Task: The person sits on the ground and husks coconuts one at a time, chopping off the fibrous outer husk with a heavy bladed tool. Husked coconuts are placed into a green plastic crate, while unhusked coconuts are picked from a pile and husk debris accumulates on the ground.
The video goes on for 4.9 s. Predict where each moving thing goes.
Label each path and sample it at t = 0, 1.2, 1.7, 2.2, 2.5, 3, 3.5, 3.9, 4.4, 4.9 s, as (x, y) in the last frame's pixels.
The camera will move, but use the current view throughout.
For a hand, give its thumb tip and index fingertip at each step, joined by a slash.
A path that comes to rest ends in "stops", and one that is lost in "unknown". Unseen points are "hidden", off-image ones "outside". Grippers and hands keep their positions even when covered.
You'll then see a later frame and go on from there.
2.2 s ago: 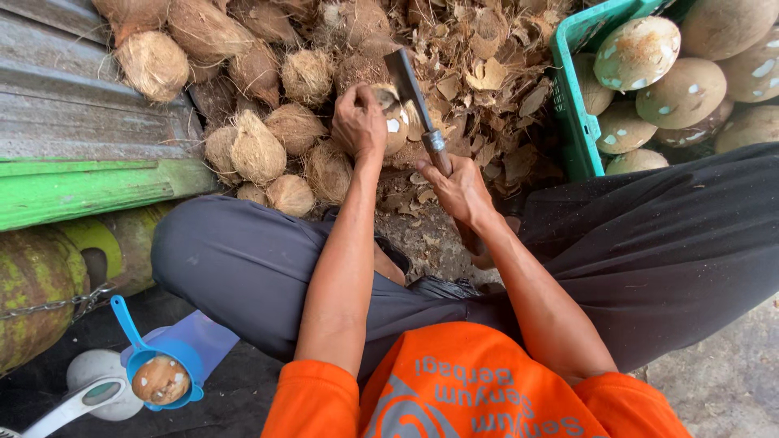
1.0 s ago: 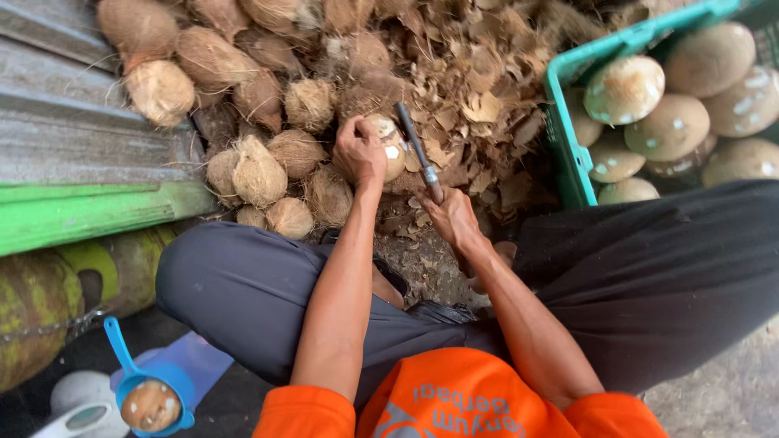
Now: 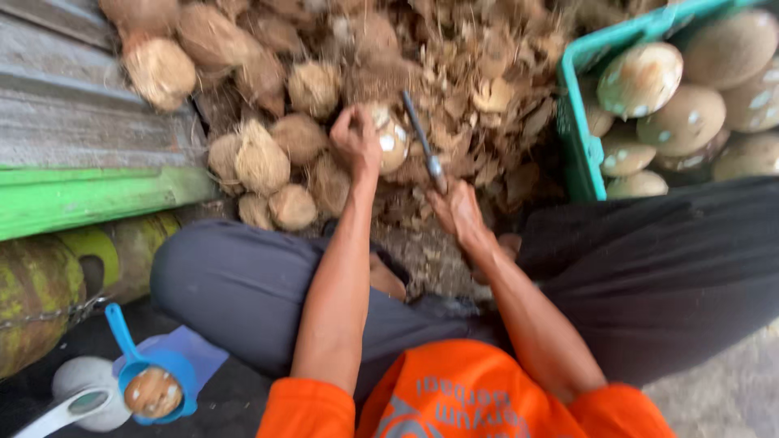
hatchet with wooden handle: (435, 165) (424, 165) (424, 166) (435, 152) (422, 177) (415, 182) (484, 133) (433, 153) (417, 157) (425, 153)
smooth tan coconut with white nicks: (382, 137) (370, 140) (372, 145) (373, 145) (370, 146) (368, 146) (364, 142) (375, 135) stops
left hand: (362, 103)/(365, 108) (370, 118)/(339, 111) (355, 117)/(354, 122) (357, 119)/(354, 120) (352, 119)/(351, 119) (341, 117)/(342, 119) (349, 109)/(337, 132) (359, 101)/(355, 108) (354, 99)/(357, 112) (357, 108)/(354, 107)
right hand: (422, 186)/(437, 198) (414, 190)/(423, 205) (413, 187)/(426, 203) (425, 183)/(434, 195) (408, 202)/(419, 214) (404, 202)/(406, 211) (470, 157)/(472, 165) (419, 171)/(439, 188) (403, 180)/(420, 199) (411, 174)/(416, 186)

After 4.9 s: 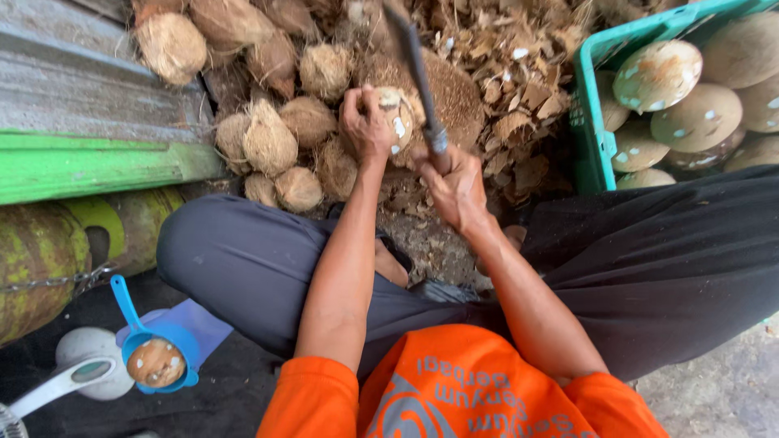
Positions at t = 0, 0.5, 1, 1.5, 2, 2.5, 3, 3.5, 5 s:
hatchet with wooden handle: (437, 140) (432, 146) (434, 149) (430, 144) (426, 153) (430, 155) (429, 146) (438, 158) (464, 127)
left hand: (369, 92)/(367, 90) (367, 89)/(370, 99) (360, 95)/(363, 101) (355, 92)/(361, 103) (356, 88)/(359, 98) (399, 109)/(357, 97) (387, 100)/(359, 96) (376, 102)/(366, 93) (369, 87)/(372, 97)
right hand: (421, 160)/(426, 173) (421, 158)/(433, 178) (419, 171)/(435, 187) (421, 173)/(430, 186) (412, 179)/(422, 194) (421, 185)/(435, 199) (416, 177)/(428, 188) (428, 181)/(436, 193) (447, 149)/(458, 171)

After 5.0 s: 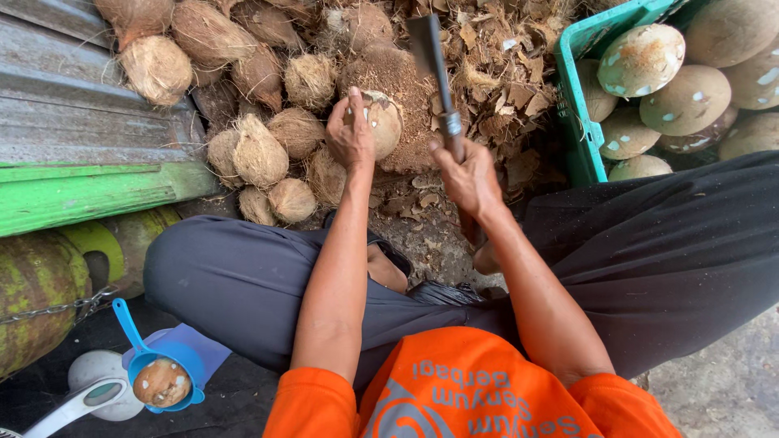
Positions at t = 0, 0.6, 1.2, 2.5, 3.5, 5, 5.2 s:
hatchet with wooden handle: (450, 124) (420, 141) (428, 146) (423, 155) (432, 154) (431, 144) (429, 148)
left hand: (353, 92)/(358, 101) (355, 93)/(359, 101) (360, 99)/(360, 102) (361, 100)/(359, 120) (366, 98)/(330, 92) (349, 103)/(359, 114) (348, 97)/(356, 112)
right hand: (435, 148)/(448, 169) (407, 168)/(425, 187) (414, 171)/(433, 189) (417, 172)/(427, 186) (417, 179)/(432, 194) (423, 169)/(434, 183) (423, 172)/(428, 185)

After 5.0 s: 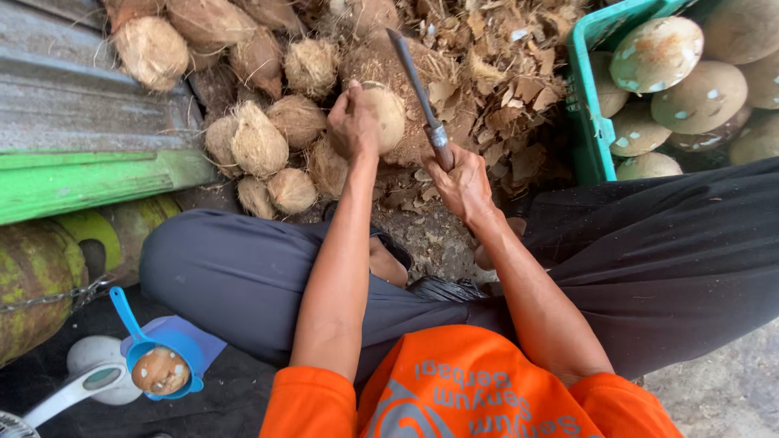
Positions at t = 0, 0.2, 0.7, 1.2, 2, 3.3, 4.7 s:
hatchet with wooden handle: (437, 136) (434, 140) (426, 147) (425, 138) (430, 141) (485, 100) (428, 147)
left hand: (353, 91)/(363, 102) (353, 85)/(360, 101) (359, 82)/(364, 99) (363, 83)/(360, 93) (370, 84)/(368, 93) (396, 96)/(360, 78) (373, 86)/(366, 101)
right hand: (428, 162)/(439, 176) (427, 165)/(432, 178) (423, 164)/(430, 179) (421, 160)/(431, 177) (423, 168)/(435, 182) (467, 122)/(474, 141) (430, 168)/(431, 179)

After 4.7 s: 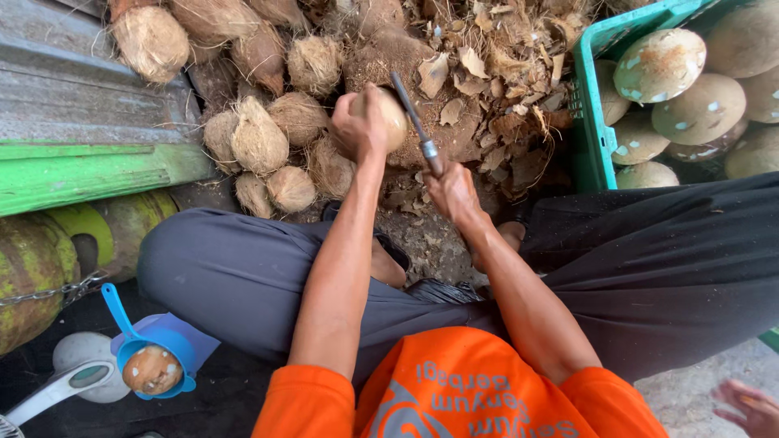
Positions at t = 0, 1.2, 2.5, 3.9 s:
hatchet with wooden handle: (428, 150) (433, 123) (424, 136) (424, 136)
smooth tan coconut with white nicks: (379, 120) (353, 73) hidden hidden
empty green plastic crate: hidden hidden outside (635, 117)
left hand: (374, 87)/(366, 102) (365, 83)/(325, 45) (337, 106)/(306, 105) (312, 169)/(274, 180)
right hand: (429, 170)/(430, 182) (440, 147)/(446, 148) (697, 348)/(748, 347) (627, 175)/(641, 140)

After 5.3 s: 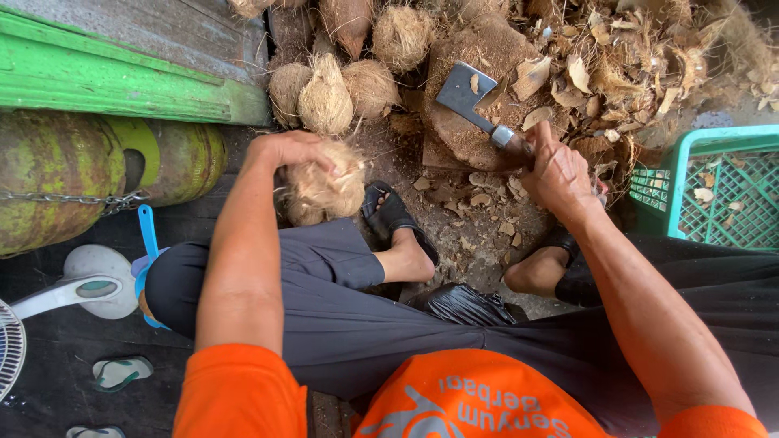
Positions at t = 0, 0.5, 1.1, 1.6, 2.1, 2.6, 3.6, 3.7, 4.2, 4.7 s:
hatchet with wooden handle: (503, 137) (495, 161) (487, 188) (563, 162) (719, 67) (597, 113) (638, 134) (673, 130) (571, 171) (548, 168)
large hairy coconut with dark tip: hidden hidden hidden outside (448, 65) (466, 97) (470, 114) (473, 109) (469, 118) (472, 122)
brown fibrous coconut: (331, 176) (353, 196) stops
left hand: (333, 174)/(326, 145) (318, 176)/(307, 158) unknown
right hand: (529, 170)/(533, 137) (493, 197)/(493, 192) (485, 229)/(490, 222) (553, 204)/(567, 186) (676, 109)/(691, 104) (562, 151)/(582, 133) (563, 167)/(560, 188) (569, 165)/(561, 186) (522, 187)/(519, 193) (511, 185)/(514, 201)

